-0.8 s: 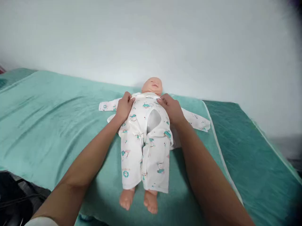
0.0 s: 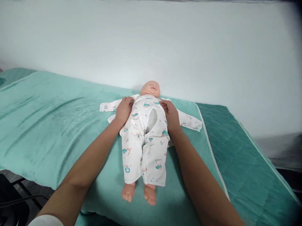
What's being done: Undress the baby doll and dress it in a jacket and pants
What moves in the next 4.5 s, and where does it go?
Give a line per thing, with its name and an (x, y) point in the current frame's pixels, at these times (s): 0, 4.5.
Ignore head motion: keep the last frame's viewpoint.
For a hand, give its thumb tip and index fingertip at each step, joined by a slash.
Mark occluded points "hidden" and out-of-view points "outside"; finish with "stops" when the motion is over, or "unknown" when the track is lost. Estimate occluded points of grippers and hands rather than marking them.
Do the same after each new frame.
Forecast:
left hand: (131, 104)/(135, 103) (138, 111)/(139, 110)
right hand: (161, 106)/(159, 104) (158, 118)/(157, 110)

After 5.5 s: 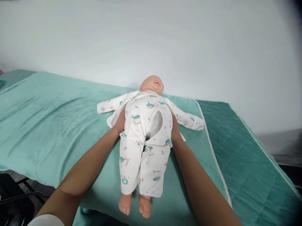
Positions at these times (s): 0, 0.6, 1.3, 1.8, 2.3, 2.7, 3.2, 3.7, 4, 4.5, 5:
white printed baby pants: (145, 142) (145, 141) (145, 136) (143, 135) (143, 135) (141, 138) (140, 145) (133, 158) (136, 149) (136, 157) (133, 168)
left hand: (138, 114)/(135, 103) (137, 111)/(136, 102) (135, 108)/(137, 105) (127, 104)/(131, 101) (133, 102)/(138, 98) (124, 125)/(126, 119) (121, 179)/(122, 174) (105, 190)/(107, 191) (128, 193)/(133, 188) (151, 193)/(155, 191) (133, 220)/(143, 220)
right hand: (159, 116)/(156, 113) (159, 116)/(157, 114) (159, 116)/(158, 109) (163, 117)/(162, 111) (163, 115)/(160, 106) (165, 138)/(162, 126) (136, 187)/(130, 178) (131, 209)/(120, 206) (152, 185)/(150, 178) (162, 206)/(160, 209) outside

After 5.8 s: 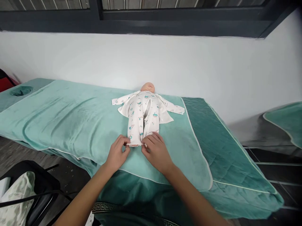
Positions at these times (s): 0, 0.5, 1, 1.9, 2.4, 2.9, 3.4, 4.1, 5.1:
white printed baby jacket: (146, 95) (146, 95) (146, 95) (146, 97) (145, 98) (145, 101) (144, 103) (144, 106) (145, 113)
left hand: (127, 145)/(130, 145) (123, 147)/(127, 145) (130, 122)/(134, 118) (134, 118)/(133, 119) (129, 121)/(131, 124) (121, 109)/(118, 109) (120, 108)/(118, 110) (128, 100)/(126, 105) (146, 92)/(145, 93)
right hand: (144, 144)/(141, 145) (147, 142)/(144, 141) (155, 125)/(152, 119) (151, 126)/(152, 125) (155, 130)/(153, 130) (167, 114)/(170, 116) (162, 104)/(165, 105) (150, 93)/(149, 90) (150, 93)/(151, 96)

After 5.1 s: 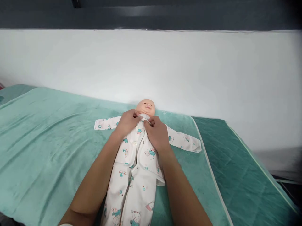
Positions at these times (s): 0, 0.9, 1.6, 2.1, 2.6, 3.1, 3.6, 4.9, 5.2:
left hand: (141, 117)/(139, 118) (144, 115)/(144, 117) (144, 116)/(144, 118) (143, 116)/(144, 118) (144, 117)/(144, 118) (147, 119)/(144, 118) (143, 119)/(145, 119) (137, 128)/(139, 129) (137, 135)/(138, 131)
right hand: (146, 121)/(149, 124) (148, 119)/(147, 121) (148, 120)/(148, 123) (149, 119)/(146, 119) (146, 121)/(146, 118) (142, 127)/(143, 122) (142, 125)/(145, 120) (143, 136)/(149, 133) (146, 138)/(147, 141)

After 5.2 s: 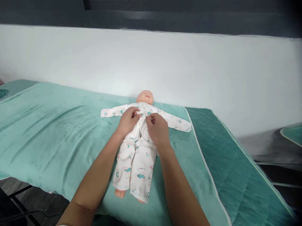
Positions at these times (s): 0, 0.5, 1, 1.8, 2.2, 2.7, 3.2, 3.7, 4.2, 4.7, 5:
left hand: (141, 115)/(141, 113) (144, 112)/(143, 113) (146, 113)/(144, 114) (144, 117)/(143, 116) (142, 117)/(144, 116) (141, 117)/(143, 114) (141, 126)/(139, 126) (145, 121)/(142, 123) (145, 121)/(142, 124) (143, 123)/(143, 122) (144, 124)/(144, 122)
right hand: (148, 117)/(148, 120) (146, 115)/(147, 116) (147, 117)/(146, 115) (143, 121)/(145, 115) (143, 121)/(145, 115) (142, 122)/(145, 114) (144, 126)/(150, 133) (146, 118)/(147, 127) (143, 120)/(143, 129) (144, 119)/(145, 124) (144, 119)/(144, 124)

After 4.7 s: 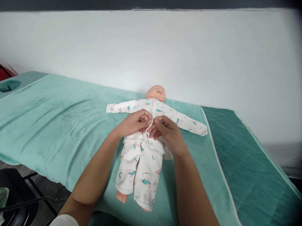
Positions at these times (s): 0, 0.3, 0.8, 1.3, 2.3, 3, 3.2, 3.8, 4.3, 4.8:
left hand: (152, 123)/(151, 122) (153, 124)/(152, 121) (149, 125)/(150, 120) (148, 122)/(146, 126) (138, 109)/(141, 106) (109, 113)/(110, 104) (105, 111)/(107, 102) (107, 121)/(108, 112) (115, 188)/(120, 176) (109, 192)/(111, 193)
right hand: (154, 119)/(153, 124) (153, 119)/(153, 123) (150, 123)/(151, 122) (150, 125)/(150, 123) (164, 124)/(155, 121) (185, 137)/(195, 129) (185, 135)/(195, 128) (178, 143)/(183, 127) (163, 200)/(165, 184) (133, 200)/(127, 198)

